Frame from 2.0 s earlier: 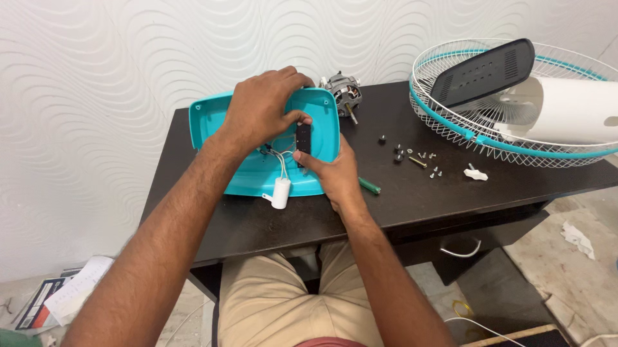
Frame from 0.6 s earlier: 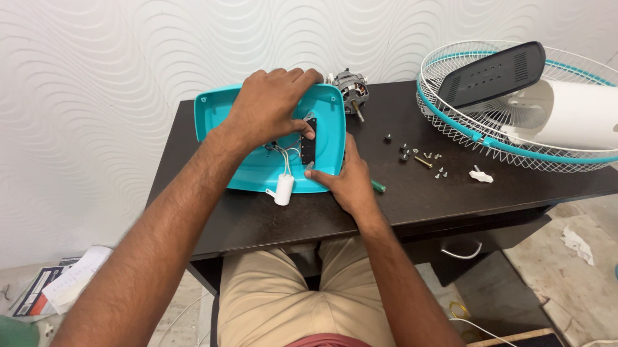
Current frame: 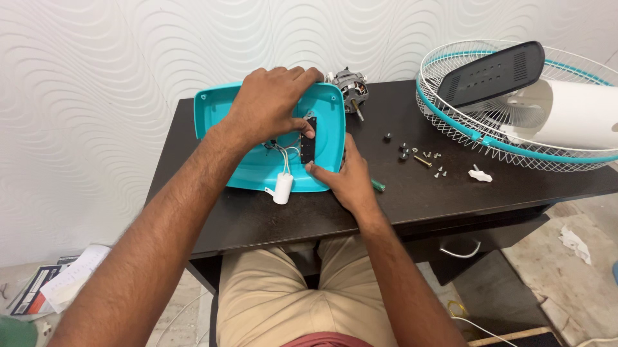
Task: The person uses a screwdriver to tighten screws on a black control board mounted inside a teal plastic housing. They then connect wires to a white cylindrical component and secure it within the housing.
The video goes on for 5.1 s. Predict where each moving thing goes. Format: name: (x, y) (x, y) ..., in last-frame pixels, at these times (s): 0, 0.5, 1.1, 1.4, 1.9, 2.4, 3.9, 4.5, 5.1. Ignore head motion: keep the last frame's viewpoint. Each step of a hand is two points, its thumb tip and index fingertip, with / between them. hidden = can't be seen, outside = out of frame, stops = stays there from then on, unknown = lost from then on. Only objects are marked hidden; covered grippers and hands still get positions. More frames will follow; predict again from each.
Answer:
small silver screw: (436, 174) (436, 174) (436, 174) (436, 174) (435, 176) (434, 176) (309, 168) stops
right hand: (309, 167)/(327, 136) (318, 162)/(328, 134) (309, 169)/(329, 137) (306, 169)/(330, 133) (431, 169)/(440, 161) (433, 178)/(440, 174) (310, 171)/(311, 165) (310, 171)/(314, 164) (305, 170)/(313, 164)

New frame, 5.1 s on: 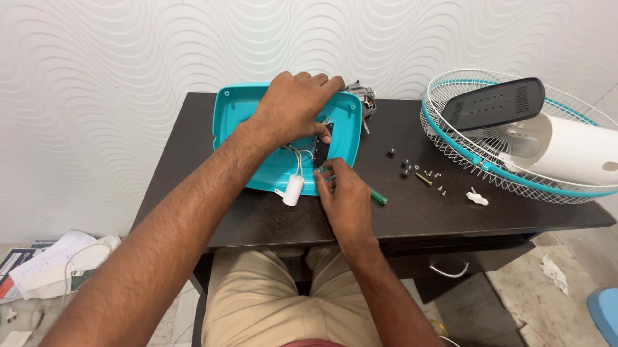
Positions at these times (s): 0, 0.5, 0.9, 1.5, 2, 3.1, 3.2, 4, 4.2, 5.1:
green-handled screwdriver: (377, 196) (377, 196) (377, 196) (377, 196) (377, 196) (357, 186) (352, 179) (345, 186) (346, 183) (341, 187)
right hand: (316, 174)/(324, 169) (317, 175)/(322, 169) (313, 174)/(326, 169) (315, 175)/(325, 172) (316, 175)/(322, 172) (360, 194)/(367, 178) (351, 188)/(359, 174) (349, 189)/(346, 181) (350, 188)/(348, 180) (342, 189)/(345, 186)

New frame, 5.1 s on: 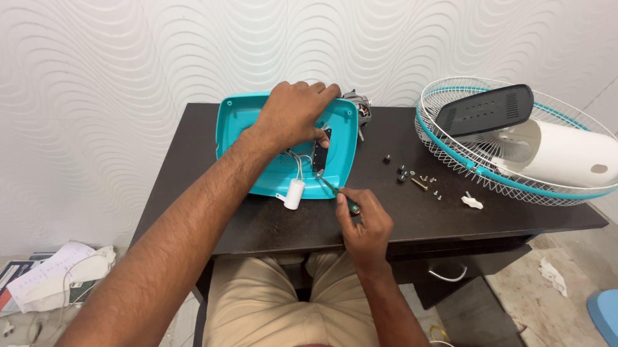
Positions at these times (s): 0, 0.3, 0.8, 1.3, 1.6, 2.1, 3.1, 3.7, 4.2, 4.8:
green-handled screwdriver: (338, 193) (336, 194) (338, 196) (336, 195) (337, 195) (354, 183) (339, 199) (334, 198) (330, 197) (324, 184)
right hand: (339, 195)/(342, 192) (336, 197)/(340, 192) (336, 197)/(340, 190) (334, 198)/(337, 194) (332, 198)/(336, 187) (351, 194)/(364, 185) (337, 202)/(338, 190) (333, 206)/(333, 188) (326, 204)/(329, 187) (332, 200)/(330, 185)

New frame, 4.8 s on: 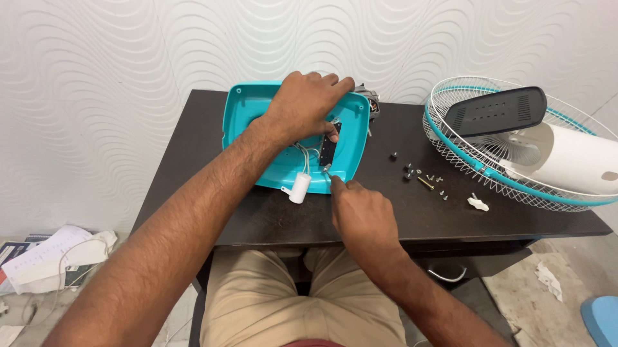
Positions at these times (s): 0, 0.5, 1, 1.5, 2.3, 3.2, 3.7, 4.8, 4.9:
right hand: (338, 195)/(338, 180) (341, 199)/(340, 188) (340, 194)/(346, 187) (343, 194)/(343, 188) (343, 191)/(343, 187) (336, 189)/(339, 184) (336, 191)/(344, 183) (341, 192)/(343, 184) (342, 194)/(347, 193)

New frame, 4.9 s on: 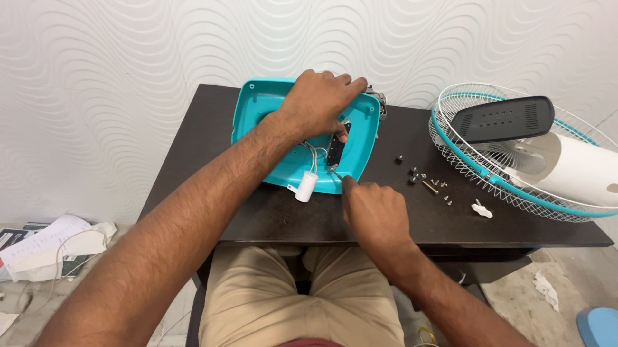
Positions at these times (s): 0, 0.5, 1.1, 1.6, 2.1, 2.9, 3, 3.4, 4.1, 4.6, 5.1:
right hand: (350, 194)/(354, 192) (344, 196)/(346, 179) (350, 201)/(349, 186) (344, 190)/(353, 178) (346, 193)/(347, 183) (345, 192)/(355, 185) (348, 191)/(355, 186) (353, 196)/(352, 188) (347, 192)/(353, 185) (350, 198)/(351, 188) (347, 191)/(354, 183)

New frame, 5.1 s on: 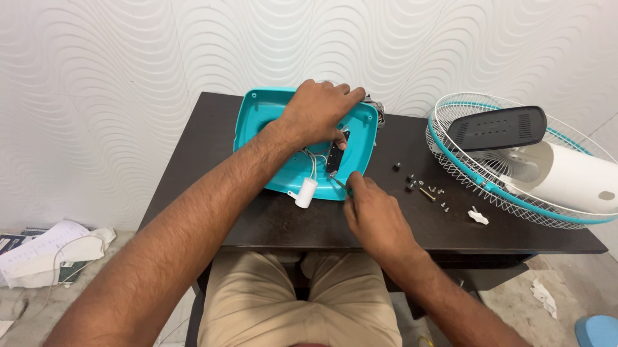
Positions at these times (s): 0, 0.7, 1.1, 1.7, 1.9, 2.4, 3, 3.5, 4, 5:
right hand: (346, 197)/(353, 189) (340, 193)/(352, 196) (347, 199)/(350, 192) (345, 191)/(351, 180) (348, 196)/(347, 184) (352, 212)/(347, 189) (344, 193)/(350, 189) (343, 185)/(352, 192) (343, 193)/(350, 192) (344, 185)/(350, 193)

